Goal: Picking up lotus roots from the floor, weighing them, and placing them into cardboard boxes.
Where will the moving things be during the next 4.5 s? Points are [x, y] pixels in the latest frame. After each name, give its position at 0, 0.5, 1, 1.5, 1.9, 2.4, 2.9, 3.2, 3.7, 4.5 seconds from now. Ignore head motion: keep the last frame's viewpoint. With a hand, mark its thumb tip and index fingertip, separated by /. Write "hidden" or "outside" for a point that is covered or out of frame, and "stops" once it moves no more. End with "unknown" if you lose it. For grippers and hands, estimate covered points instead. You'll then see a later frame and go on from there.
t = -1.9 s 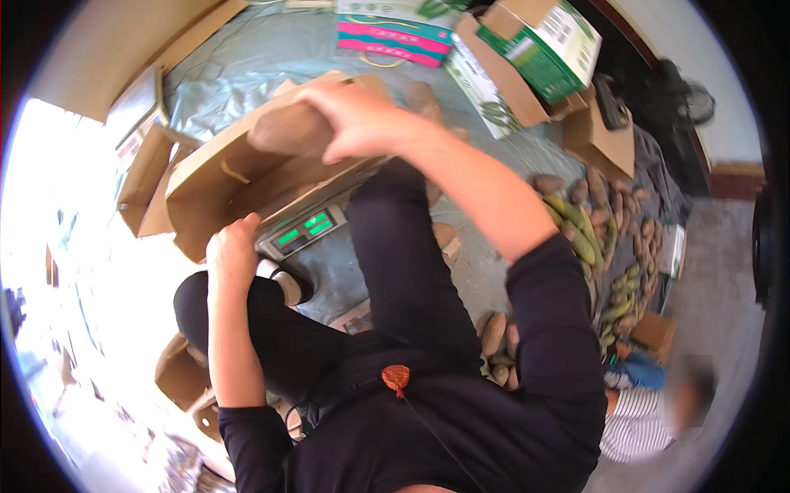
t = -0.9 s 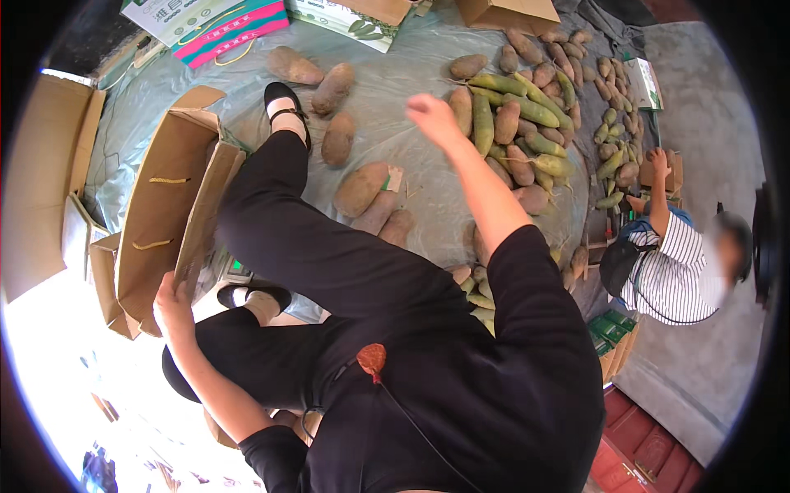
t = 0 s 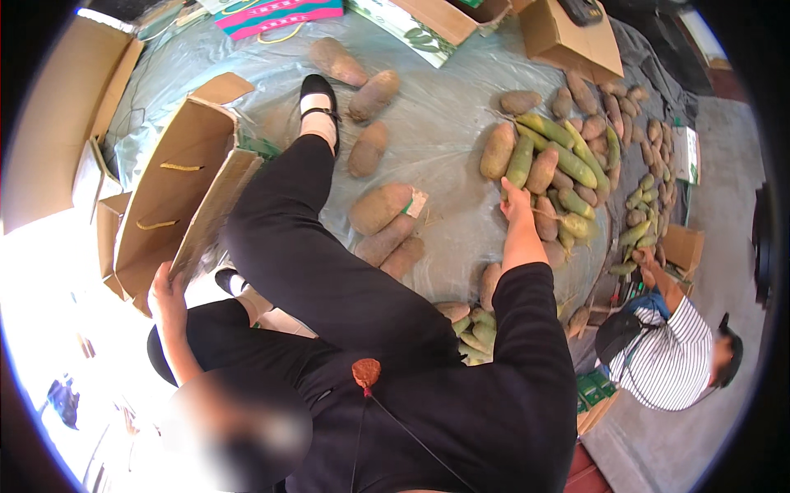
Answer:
long green root: [520, 161] [510, 154] [305, 87] [170, 219] hidden hidden hidden hidden [202, 208] [202, 208]
thick grey-brown root: [452, 312] [452, 312] [452, 312] [452, 312] [452, 312] [452, 312] hidden hidden hidden [194, 146]
left hand: [176, 278]/[171, 265] [184, 277]/[183, 266] [184, 276]/[187, 263] [187, 277]/[183, 261] [180, 269]/[179, 254] [173, 267]/[169, 254] [172, 267]/[164, 252] [173, 276]/[164, 262] [185, 275]/[182, 263] [191, 285]/[195, 267]
right hand: [502, 178]/[511, 183] [506, 167]/[504, 173] [359, 136]/[355, 108] [177, 215]/[170, 182] [385, 122]/[384, 106] [486, 297]/[491, 290] [449, 316]/[441, 302] [440, 311]/[438, 302] [463, 307]/[467, 293] [226, 169]/[188, 110]

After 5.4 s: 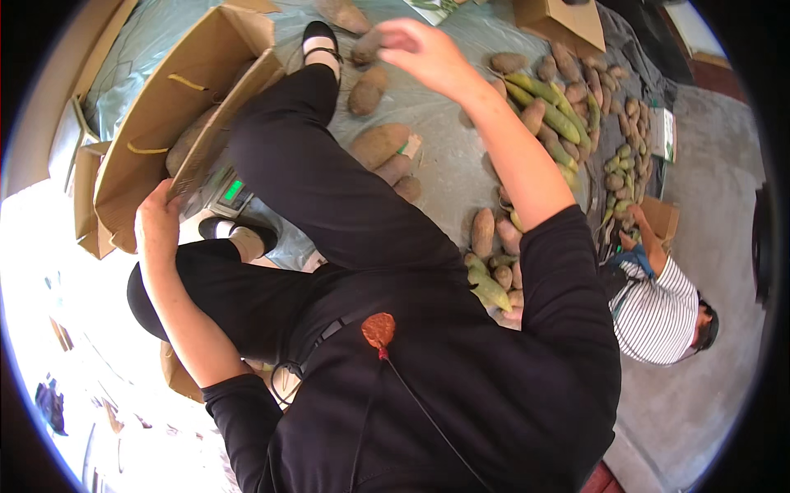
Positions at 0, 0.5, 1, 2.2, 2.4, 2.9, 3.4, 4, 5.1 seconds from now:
pinkish-brown root: [483, 233] [483, 233] [483, 231] [460, 178] [445, 100] [223, 35] [223, 105] stops
left hand: [175, 199]/[174, 181] [170, 197]/[164, 179] [168, 197]/[158, 182] [184, 204]/[180, 190] [186, 201]/[184, 190] [185, 198]/[183, 185] [181, 197]/[176, 181] [165, 195]/[158, 179] [180, 199]/[177, 184]
right hand: [382, 53]/[381, 32] [492, 224]/[495, 220] [471, 225]/[489, 214] [465, 174]/[473, 165] [460, 102]/[468, 82] [200, 53]/[198, 8] [385, 52]/[385, 32] [487, 257]/[492, 250] [471, 245]/[483, 231]

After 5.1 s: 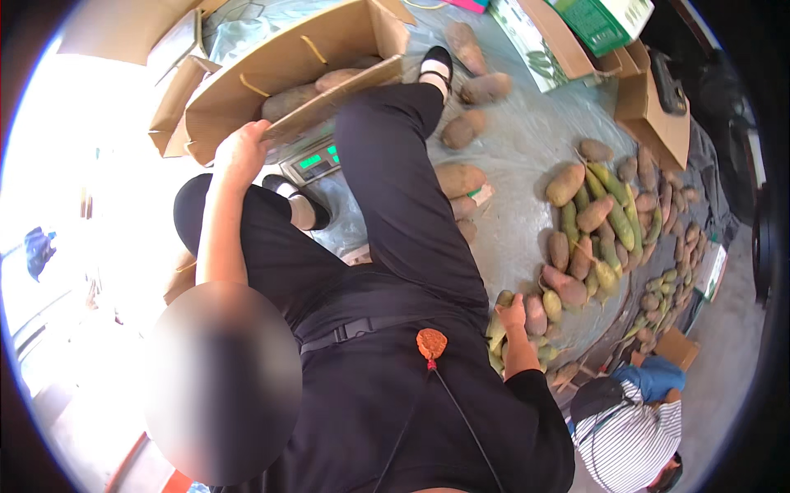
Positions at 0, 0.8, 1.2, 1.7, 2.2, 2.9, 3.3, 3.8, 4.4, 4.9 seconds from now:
thick green root: [500, 318] [464, 2] [274, 42] [276, 125] stops
tapered yellow-green root: [604, 275] [604, 275] [604, 275] [604, 275] [604, 275] [604, 275] [604, 275] hidden hidden [569, 143]
left hand: [265, 142]/[268, 129] [252, 156]/[249, 147] [253, 156]/[249, 148] [254, 151]/[254, 138] [264, 140]/[267, 125] [251, 144]/[249, 129] [268, 141]/[265, 129] [267, 142]/[266, 129] [268, 147]/[263, 128] [263, 148]/[259, 127]
right hand: [496, 307]/[513, 299] outside [205, 51]/[205, 15] [447, 71]/[447, 58] [480, 270]/[483, 265] [576, 250]/[588, 252] [590, 253]/[587, 253] [600, 265]/[597, 266] [606, 228]/[601, 236] [636, 148]/[628, 164]

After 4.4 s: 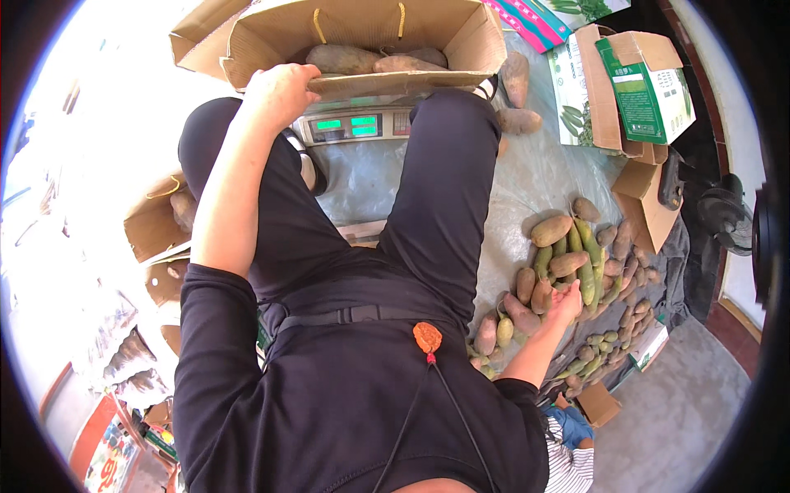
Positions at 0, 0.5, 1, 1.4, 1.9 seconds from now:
tapered yellow-green root: hidden [584, 204] outside [391, 39] [367, 49]
left hand: [312, 96]/[313, 74] [308, 95]/[311, 71] [302, 92]/[304, 71] [302, 92]/[303, 69] [310, 79]/[310, 59]
right hand: [578, 280]/[571, 286] [638, 232]/[627, 241] [656, 0]/[647, 7] [373, 9]/outside [517, 17]/[516, 14]

